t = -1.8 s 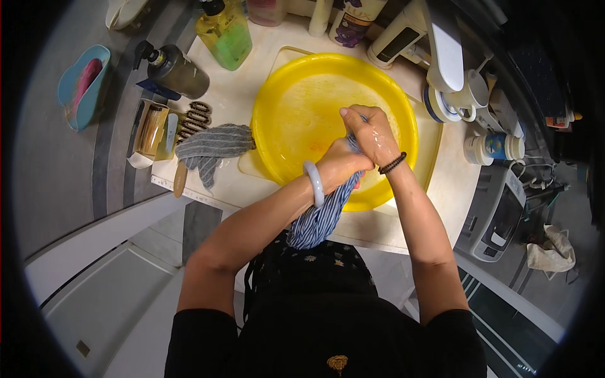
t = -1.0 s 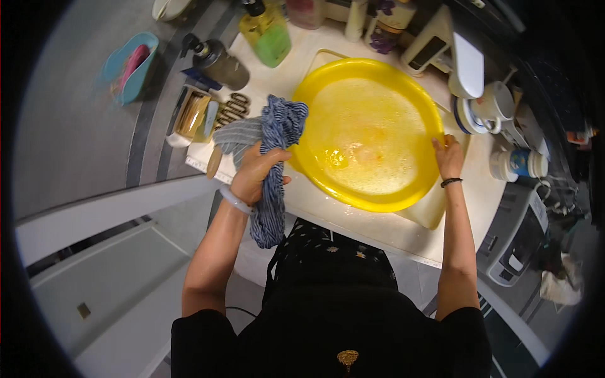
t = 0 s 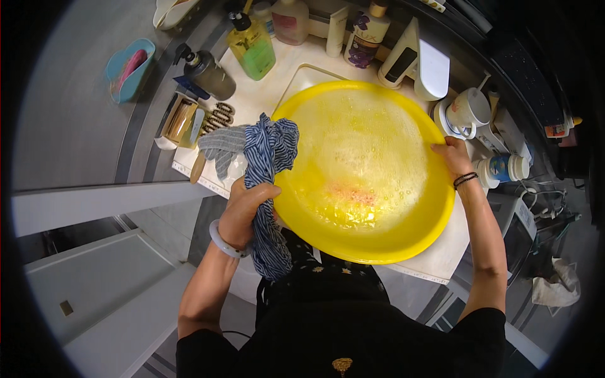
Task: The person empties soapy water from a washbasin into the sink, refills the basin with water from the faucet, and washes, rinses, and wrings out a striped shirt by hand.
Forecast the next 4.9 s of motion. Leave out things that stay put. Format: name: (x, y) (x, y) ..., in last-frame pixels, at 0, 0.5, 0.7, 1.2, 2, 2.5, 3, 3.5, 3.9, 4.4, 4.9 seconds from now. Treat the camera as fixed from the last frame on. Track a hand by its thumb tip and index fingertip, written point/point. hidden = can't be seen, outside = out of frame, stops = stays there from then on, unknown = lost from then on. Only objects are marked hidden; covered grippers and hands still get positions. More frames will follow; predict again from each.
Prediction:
yellow plastic washbasin: (361, 172) (352, 195) (355, 197) (351, 215) (367, 231) (377, 228) (422, 210) (451, 209) (450, 211) (365, 160) (357, 144)
blue and white striped shirt: (266, 184) (256, 186) (253, 187) (240, 199) (262, 222) (279, 219) (313, 214) (351, 245) (348, 244) (271, 144) (279, 134)
left hand: (275, 189)/(281, 186) (266, 189)/(274, 194) (264, 178)/(273, 180) (247, 189)/(257, 190) (270, 226)/(276, 217) (293, 214)/(297, 210) (326, 203)/(331, 201) (367, 235)/(369, 235) (363, 234)/(368, 234) (281, 155)/(288, 135) (281, 149)/(275, 118)
right hand: (431, 145)/(430, 142) (427, 185)/(438, 179) (426, 195)/(437, 189) (451, 214)/(455, 210) (447, 238)/(446, 234) (452, 237)/(450, 234) (508, 197)/(506, 193) (498, 93)/(503, 111) (506, 103)/(506, 120) (447, 194)/(445, 194) (433, 163)/(435, 172)

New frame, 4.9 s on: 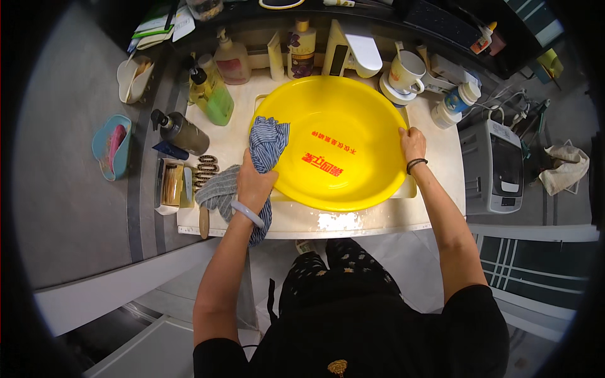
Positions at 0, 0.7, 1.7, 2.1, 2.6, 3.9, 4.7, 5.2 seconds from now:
blue and white striped shirt: (265, 161) (255, 185) (312, 143) (326, 140) (319, 153) (367, 61) (363, 98) (329, 138)
faucet lever handle: (351, 64) hidden (369, 76) hidden hidden hidden hidden hidden
left hand: (271, 172)/(255, 149) (269, 186)/(249, 159) (330, 126)/(318, 111) (347, 128)/(328, 115) (264, 131)/(259, 121) (253, 1)/outside (262, 82)/(243, 53) unknown
right hand: (400, 128)/(406, 136) (385, 113)/(389, 109) (353, 87)/(359, 82) (348, 108)/(343, 107) (390, 109)/(393, 112) (533, 33)/(526, 19) (448, 55)/(442, 37) (332, 272)/(308, 254)

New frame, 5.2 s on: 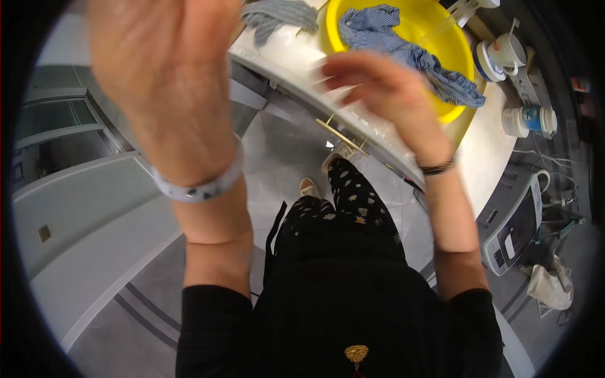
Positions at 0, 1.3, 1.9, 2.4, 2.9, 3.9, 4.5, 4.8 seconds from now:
blue and white striped shirt: (402, 49) (402, 49) (402, 49) (402, 56) (465, 36) (390, 49) (428, 52) (439, 24)
right hand: (355, 100)/(339, 66) (440, 216)/(431, 214) (463, 170)/(457, 167) (444, 89)/(444, 85) (551, 33)/(537, 23) (422, 65)/(421, 53) (487, 69)/(491, 67) (494, 55)/(507, 42)

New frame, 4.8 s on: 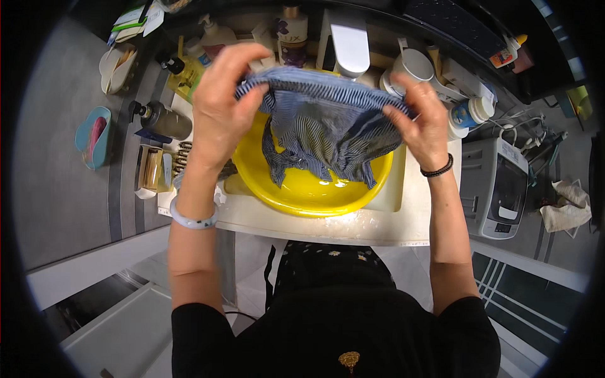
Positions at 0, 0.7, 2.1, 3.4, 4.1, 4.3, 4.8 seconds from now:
blue and white striped shirt: (323, 118) (321, 110) (288, 179) (318, 150) (331, 158) (325, 151) (329, 124)
left hand: (264, 94)/(263, 73) (228, 43)/(224, 37) (213, 175)/(231, 156) (214, 116)/(206, 94) (207, 136)/(204, 106) (214, 129)/(222, 111) (200, 76)/(211, 72)
right hand: (389, 113)/(397, 88) (435, 93)/(437, 76) (334, 266)/(330, 256) (427, 143)/(430, 106) (468, 142)/(470, 147) (440, 127)/(438, 132) (461, 74)/(450, 61)

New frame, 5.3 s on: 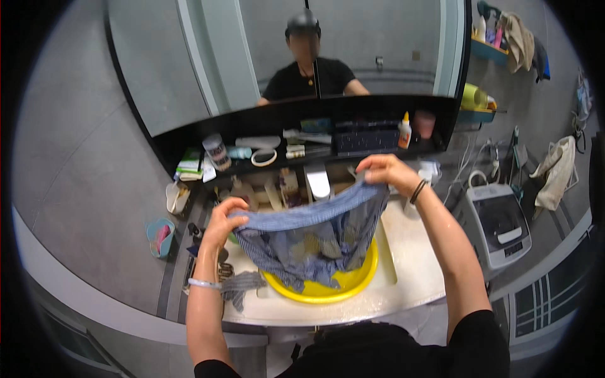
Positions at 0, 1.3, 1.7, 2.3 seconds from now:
blue and white striped shirt: (310, 236) (306, 201) (312, 199) (323, 253)
left hand: (244, 222)/(243, 210) (304, 250)/(282, 218) (307, 257)/(304, 235) (313, 261)/(298, 233)
right hand: (366, 175)/(358, 172) (296, 93)/(294, 102) (323, 124)/(311, 117) (312, 209)/(313, 212)

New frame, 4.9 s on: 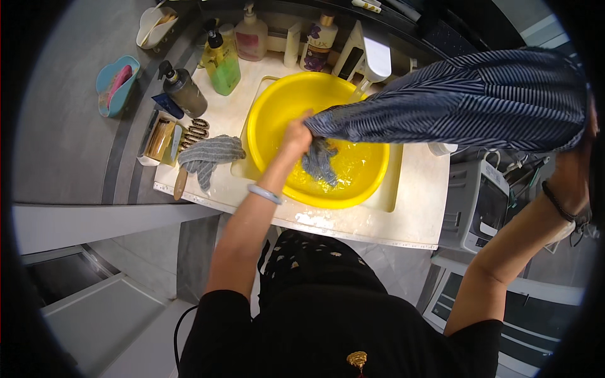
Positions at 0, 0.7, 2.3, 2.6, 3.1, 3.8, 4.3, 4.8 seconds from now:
blue and white striped shirt: (444, 106) (324, 152) (310, 143) (301, 146) (312, 139) (312, 145) (317, 145) (320, 156)
left hand: (314, 128)/(309, 106) (290, 145)/(295, 121) (281, 147)/(266, 136) (277, 124)/(291, 122) (308, 126)/(312, 122) (282, 121)/(287, 122) (304, 126)/(310, 125) (299, 142)/(288, 125)

